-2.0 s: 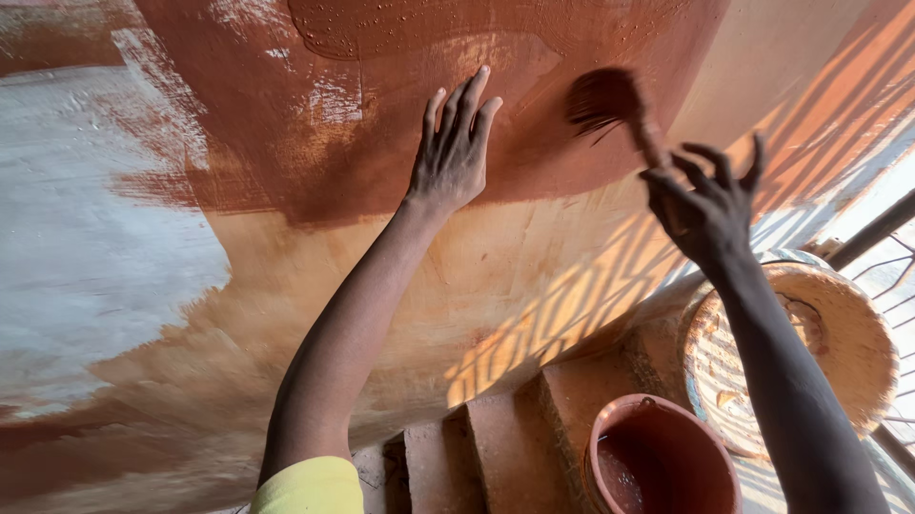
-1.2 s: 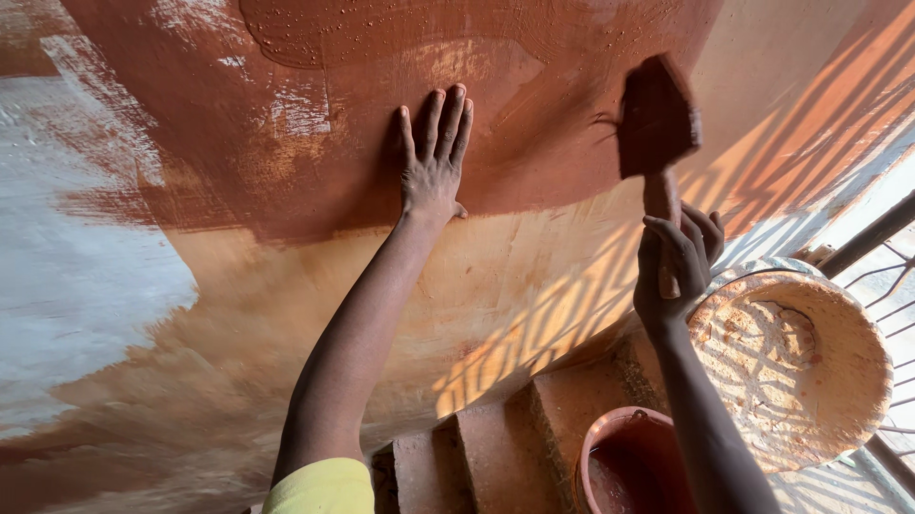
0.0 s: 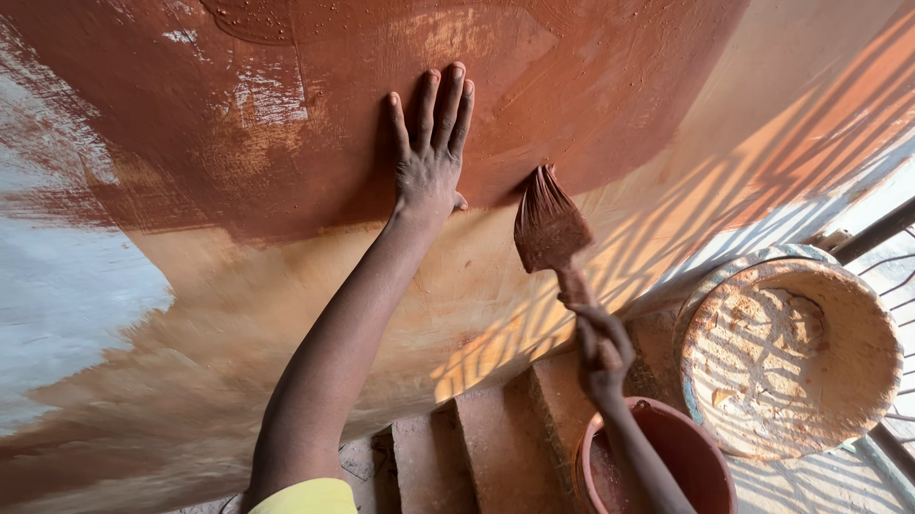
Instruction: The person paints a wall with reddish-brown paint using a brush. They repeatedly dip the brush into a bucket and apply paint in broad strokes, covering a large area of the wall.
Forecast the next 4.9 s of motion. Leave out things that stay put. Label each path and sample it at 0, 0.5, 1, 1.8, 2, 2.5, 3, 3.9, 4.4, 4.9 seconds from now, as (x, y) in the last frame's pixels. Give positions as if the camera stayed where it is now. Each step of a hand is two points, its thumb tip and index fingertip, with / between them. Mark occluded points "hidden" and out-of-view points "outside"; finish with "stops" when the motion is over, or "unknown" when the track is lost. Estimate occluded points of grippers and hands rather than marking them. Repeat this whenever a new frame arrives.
wide paintbrush: (560, 257) (675, 205) (560, 248) (560, 233) (699, 124) (566, 216) (735, 113) (726, 90) (718, 47) (579, 180)
left hand: (463, 204)/(463, 86) (463, 203)/(470, 86) (439, 151)/(469, 79) (442, 146)/(470, 79) (458, 200)/(466, 83) (440, 152)/(470, 82) (461, 205)/(466, 84) stops
right hand: (597, 328)/(578, 305) (685, 265)/(703, 231) (594, 305)/(594, 268) (598, 286)/(586, 268) (695, 194)/(702, 172) (575, 263)/(580, 228) (723, 142)/(747, 114) (713, 118)/(733, 87) (701, 101)/(727, 50) (590, 210)/(586, 181)

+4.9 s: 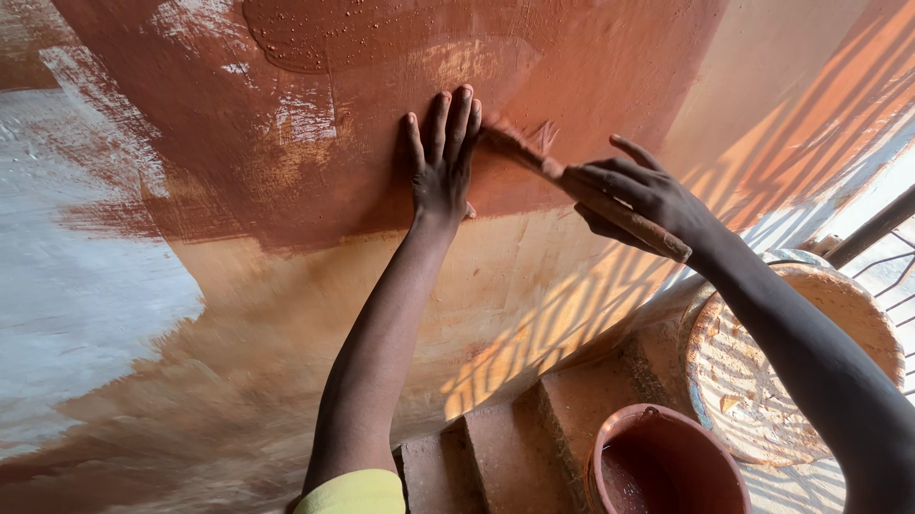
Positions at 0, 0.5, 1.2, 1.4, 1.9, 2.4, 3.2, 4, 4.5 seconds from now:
wide paintbrush: (569, 180) (686, 54) (633, 31) (538, 82) (685, 36) (337, 121) (287, 193) (401, 138) (330, 232)
left hand: (467, 209)/(476, 99) (449, 163)/(456, 84) (418, 135)/outside (422, 128)/outside (329, 149)/(264, 14) (284, 157)/(159, 31) (275, 183)/(195, 68) (275, 202)/(194, 78) (244, 187)/(208, 96)
right hand: (580, 207)/(575, 180) (666, 81)/(689, 41) (628, 65)/(642, 21) (545, 107)/(544, 76) (663, 56)/(681, 24) (350, 151)/(346, 107) (312, 223)/(291, 190) (413, 188)/(405, 141) (353, 260)/(325, 225)

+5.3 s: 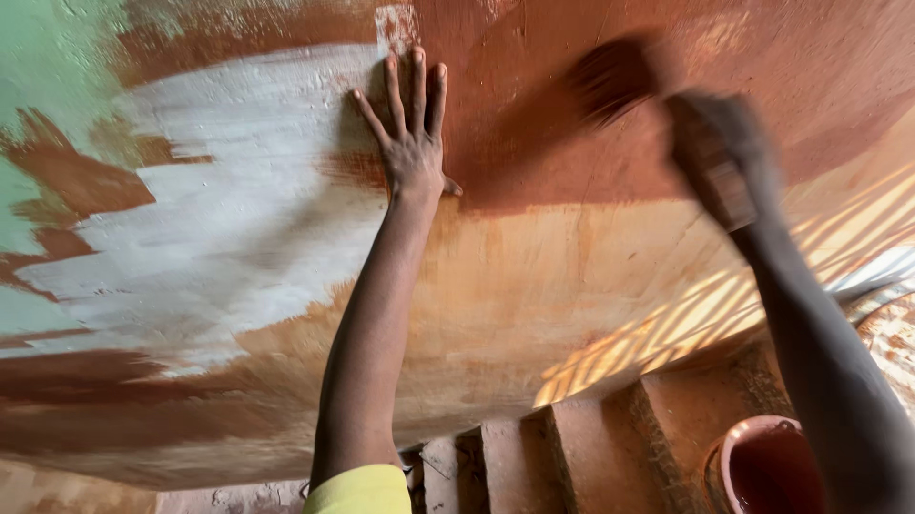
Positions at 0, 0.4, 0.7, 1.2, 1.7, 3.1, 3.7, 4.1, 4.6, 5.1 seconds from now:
wide paintbrush: (672, 103) (633, 167) (833, 76) (773, 69) (633, 128) (522, 63) (255, 89) (351, 87) (333, 79) (185, 100)
left hand: (448, 189)/(429, 82) (415, 133)/(434, 50) (464, 185)/(427, 57) (486, 163)/(468, 69) (591, 173)/(587, 89) (528, 72)/(523, 51) (294, 124)/(273, 86) (363, 98)/(337, 80) (340, 93)/(320, 77) (210, 100)/(183, 89)
right hand: (672, 139)/(679, 105) (631, 187)/(635, 161) (817, 110)/(854, 60) (765, 101)/(778, 76) (624, 154)/(640, 114) (620, 60)/(635, 23) (542, 90)/(557, 46) (469, 108)/outside stops

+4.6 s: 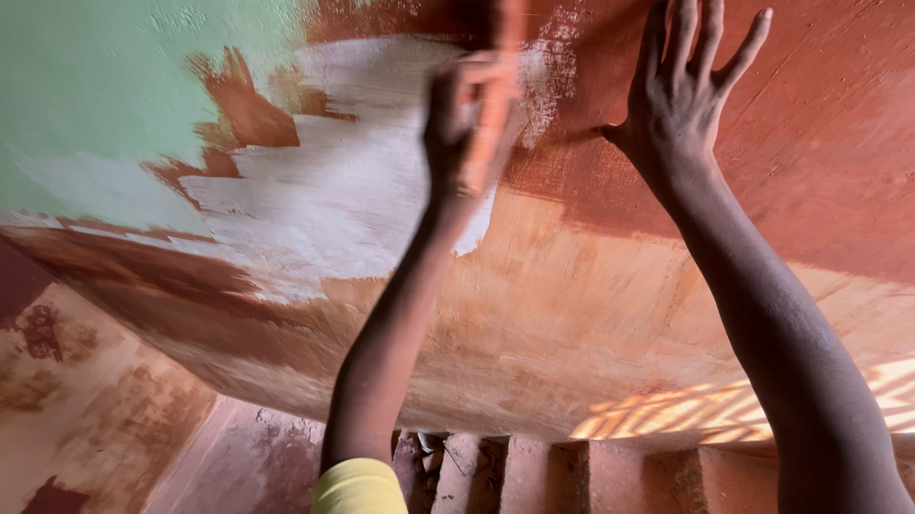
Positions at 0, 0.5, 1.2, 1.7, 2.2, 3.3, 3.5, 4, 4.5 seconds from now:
wide paintbrush: (499, 71) (362, 60) (457, 60) (577, 79) (415, 63) (511, 171) (499, 88) (522, 138) (513, 242)
left hand: (499, 86)/(489, 67) (381, 65)/(364, 50) (463, 70)/(447, 50) (587, 90)/(572, 67) (419, 41)/(417, 31) (515, 159)/(532, 160) (503, 91)/(513, 81) (522, 133)/(538, 128) (503, 227)/(540, 234)
right hand: (606, 131)/(680, 15) (603, 126)/(673, 17) (605, 132)/(674, 18) (602, 131)/(675, 20) (604, 130)/(672, 23) (610, 129)/(674, 28) (612, 124)/(671, 27) (603, 129)/(673, 17) (607, 128)/(666, 28)

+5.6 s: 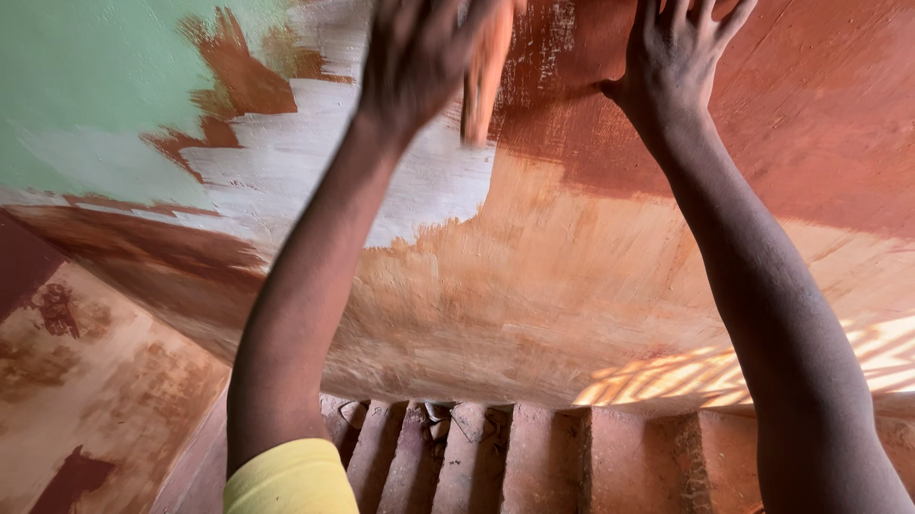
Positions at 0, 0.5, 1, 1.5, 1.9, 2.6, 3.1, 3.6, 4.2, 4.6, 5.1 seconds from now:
wide paintbrush: hidden (487, 124) (454, 247) (473, 170) (470, 229) (469, 241) (493, 193) (524, 173) (538, 153) (468, 76) (509, 160)
right hand: (602, 89)/outside (599, 90)/outside (600, 87)/outside (572, 182)/(632, 135) (587, 173)/(637, 131) (580, 211)/(622, 174) (560, 235)/(598, 201) (587, 199)/(625, 159) (625, 149)/(695, 45) (627, 148)/(688, 54) (631, 147)/(685, 54)

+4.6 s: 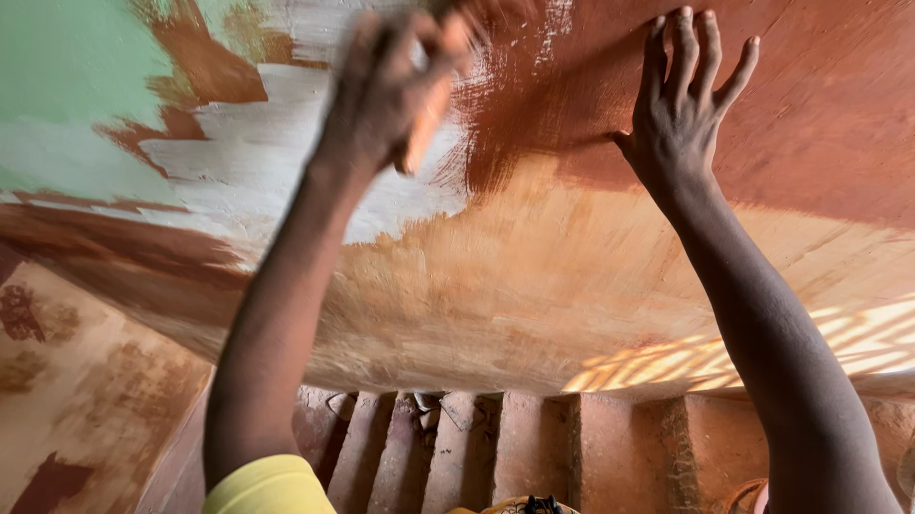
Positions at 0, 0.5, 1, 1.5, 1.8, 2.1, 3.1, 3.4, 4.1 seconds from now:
wide paintbrush: (443, 64) (490, 152) (486, 182) (491, 85) (499, 124) (500, 46) (523, 71) (528, 128) (525, 178)
left hand: (449, 92)/(466, 68) (437, 142)/(497, 151) (458, 196)/(487, 199) (472, 118)/(489, 112) (471, 128)/(499, 123) (487, 82)/(512, 71) (509, 86)/(531, 70) (513, 138)/(535, 137) (496, 187)/(528, 187)
right hand: (609, 137)/(668, 39) (613, 136)/(666, 39) (615, 129)/(666, 38) (614, 124)/(663, 27) (639, 87)/outside (676, 68)/(671, 6) (670, 72)/(668, 4) (678, 72)/(668, 6) (678, 75)/(670, 8)

